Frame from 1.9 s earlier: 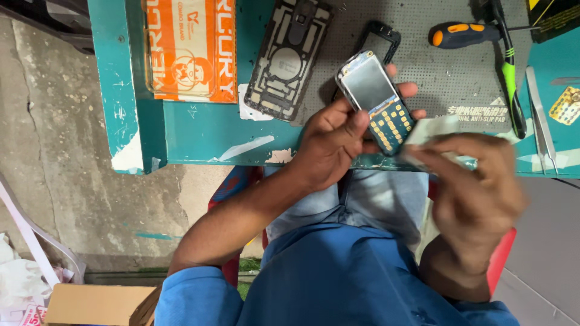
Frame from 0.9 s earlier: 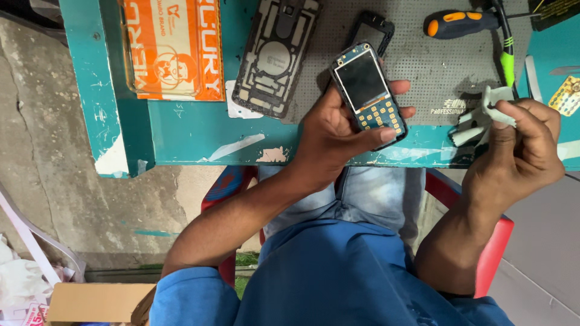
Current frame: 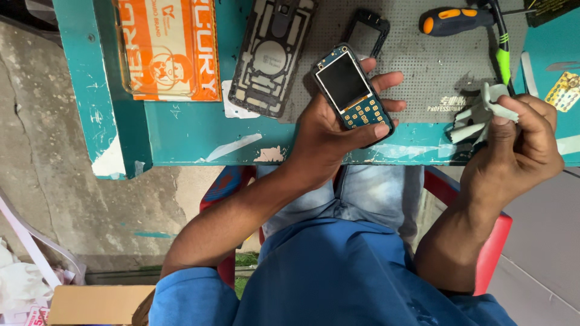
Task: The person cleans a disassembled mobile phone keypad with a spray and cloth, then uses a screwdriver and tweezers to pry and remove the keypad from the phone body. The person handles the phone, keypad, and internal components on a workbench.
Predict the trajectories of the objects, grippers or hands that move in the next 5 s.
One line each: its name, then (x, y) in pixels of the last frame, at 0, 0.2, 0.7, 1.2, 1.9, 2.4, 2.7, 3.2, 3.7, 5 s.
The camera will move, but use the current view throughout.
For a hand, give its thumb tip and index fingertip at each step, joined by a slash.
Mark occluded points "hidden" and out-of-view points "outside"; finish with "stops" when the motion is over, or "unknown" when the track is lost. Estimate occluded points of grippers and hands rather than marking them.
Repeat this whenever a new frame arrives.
opened keypad phone body: (353, 94) (354, 93) (357, 89) (355, 88) (335, 101) (336, 101) (339, 101) (341, 101) (358, 104) (343, 101)
pale cleaning cloth: (484, 112) (484, 112) (485, 110) (476, 115) (380, 129) (385, 128) (369, 145) (435, 125) hidden hidden
left hand: (384, 131)/(371, 62) (386, 135)/(374, 63) (385, 140)/(371, 62) (383, 135)/(373, 63) (339, 94)/(355, 89) (342, 93)/(357, 89) (343, 93)/(357, 87) (331, 83)/(362, 76) (315, 79)/(376, 57) (298, 79)/(365, 60)
right hand: (494, 107)/(505, 99) (495, 110)/(506, 101) (496, 108)/(506, 100) (484, 114)/(494, 107) (378, 151)/(364, 138) (393, 145)/(388, 131) (377, 161)/(370, 149) (462, 109)/(461, 103) outside (364, 169)/(367, 159)

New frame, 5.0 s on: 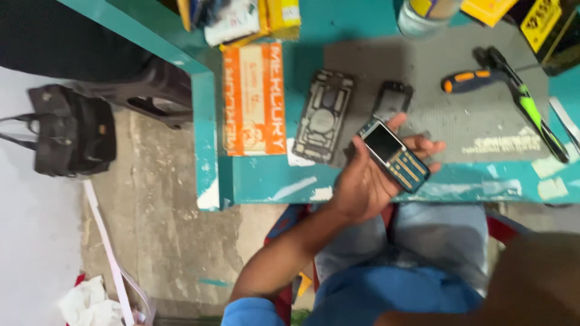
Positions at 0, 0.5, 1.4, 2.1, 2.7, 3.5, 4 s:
opened keypad phone body: (393, 155) (414, 165) (401, 158) (390, 150) (401, 146) (403, 149) (405, 150)
clear spray bottle: (428, 13) (428, 13) outside (579, 126) (464, 233) (451, 225) (450, 226)
left hand: (361, 139)/(410, 128) (384, 155)/(415, 134) (391, 168)/(404, 124) (378, 158)/(387, 117) (394, 159)/(401, 115) (398, 163)/(404, 124) (397, 163)/(408, 125)
right hand: (414, 212)/(416, 206) (542, 177)/(536, 171) (452, 1)/outside outside (434, 228)/(473, 160) (423, 220)/(456, 166) (421, 220)/(453, 170)

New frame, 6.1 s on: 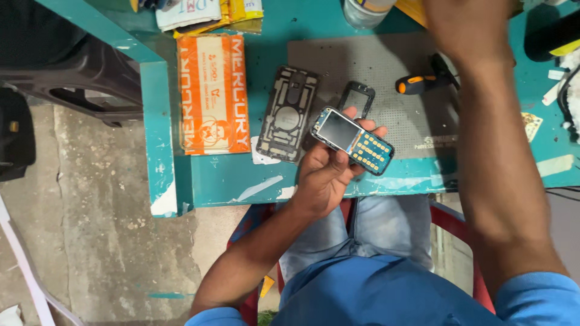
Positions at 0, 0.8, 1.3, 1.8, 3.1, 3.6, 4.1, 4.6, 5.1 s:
opened keypad phone body: (352, 140) (358, 145) (362, 143) (354, 143) (370, 153) (371, 149) (369, 148) (361, 144) (360, 143)
green and black toothbrush: (441, 68) (478, 77) (419, 164) (425, 161) (427, 137) (433, 128) (434, 141) (427, 153) (430, 149)
left hand: (343, 152)/(353, 112) (346, 154)/(362, 116) (355, 157)/(364, 117) (350, 159)/(355, 121) (356, 156)/(378, 127) (355, 157)/(378, 128) (356, 156)/(377, 127) (344, 152)/(366, 118) (345, 153)/(364, 118)
right hand: outside (469, 87)/(469, 78) (393, 163)/(396, 150) (395, 161)/(397, 155) (400, 156)/(393, 153) (410, 150)/(402, 143) (421, 164)/(403, 153) (410, 165)/(403, 161) (403, 162)/(399, 163)

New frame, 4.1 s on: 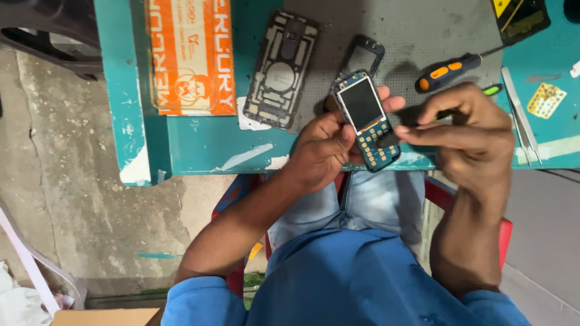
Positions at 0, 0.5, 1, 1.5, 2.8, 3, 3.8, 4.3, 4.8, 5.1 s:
opened keypad phone body: (366, 120) (357, 116) (356, 115) (354, 114) (363, 122) (364, 123) (362, 124) (362, 123) (358, 118) (356, 115)
green and black toothbrush: (441, 113) (432, 127) (436, 123) (434, 114) (433, 101) (432, 109) (432, 114) (432, 121) (428, 123) (435, 114)
left hand: (351, 131)/(378, 96) (337, 126)/(365, 84) (337, 127)/(363, 84) (340, 125)/(360, 87) (347, 133)/(372, 94) (349, 137)/(374, 99) (346, 137)/(373, 95) (349, 136)/(373, 97) (343, 131)/(365, 90) (342, 127)/(363, 86)
right hand: (424, 140)/(406, 128) (411, 141)/(404, 137) (404, 138)/(400, 140) (404, 133)/(397, 130) (397, 121)/(392, 127) (401, 131)/(398, 131) (403, 131)/(396, 128) (397, 128)/(390, 134) (395, 126)/(395, 133) (398, 126)/(401, 129)

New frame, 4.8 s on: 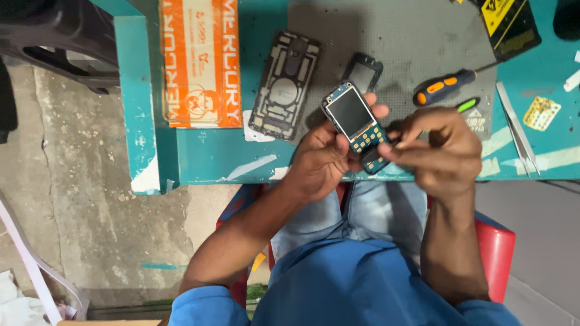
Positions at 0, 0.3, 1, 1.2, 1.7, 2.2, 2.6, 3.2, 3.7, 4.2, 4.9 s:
opened keypad phone body: (357, 127) (356, 124) (352, 123) (350, 120) (349, 121) (350, 118) (352, 121) (360, 127) (366, 141) (367, 140) (357, 134)
green and black toothbrush: (424, 131) (430, 123) (423, 129) (423, 126) (420, 135) (414, 149) (416, 158) (423, 145) (420, 126) (421, 121) (427, 131)
left hand: (343, 139)/(364, 101) (342, 135)/(362, 97) (337, 132)/(360, 96) (336, 130)/(358, 95) (336, 131)/(355, 93) (338, 130)/(355, 90) (341, 135)/(356, 96) (354, 145)/(364, 100) (354, 156)/(378, 116) (353, 156)/(380, 116) (344, 147)/(366, 109)
right hand: (393, 134)/(393, 141) (396, 135)/(398, 137) (396, 135)/(394, 142) (390, 137)/(390, 143) (390, 140)/(386, 143) (404, 161)/(386, 145) (381, 160)/(391, 152) (382, 155)/(394, 134) (384, 171)/(402, 91) (379, 171)/(398, 78) (392, 163)/(429, 81)

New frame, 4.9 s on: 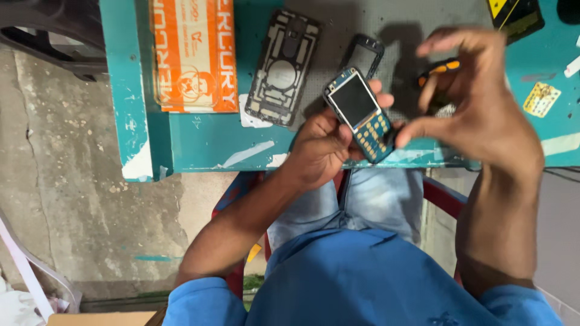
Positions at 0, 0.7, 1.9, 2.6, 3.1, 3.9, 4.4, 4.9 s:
opened keypad phone body: (360, 115) (363, 114) (376, 129) (368, 128) (371, 129) (364, 125) (357, 120) (353, 109)
green and black toothbrush: (433, 110) (445, 97) (439, 112) (429, 123) (427, 121) (432, 124) (443, 120) (515, 24)
left hand: (347, 128)/(369, 90) (348, 128)/(371, 86) (364, 145)/(384, 102) (358, 143)/(382, 98) (364, 145)/(384, 102) (353, 146)/(375, 97) (346, 139)/(363, 94) (344, 127)/(355, 77)
right hand: (395, 145)/(438, 56) (394, 136)/(440, 52) (382, 145)/(421, 62) (379, 144)/(431, 53) (381, 148)/(441, 51) (392, 152)/(446, 63) (387, 149)/(450, 60) (523, 41)/(537, 33)

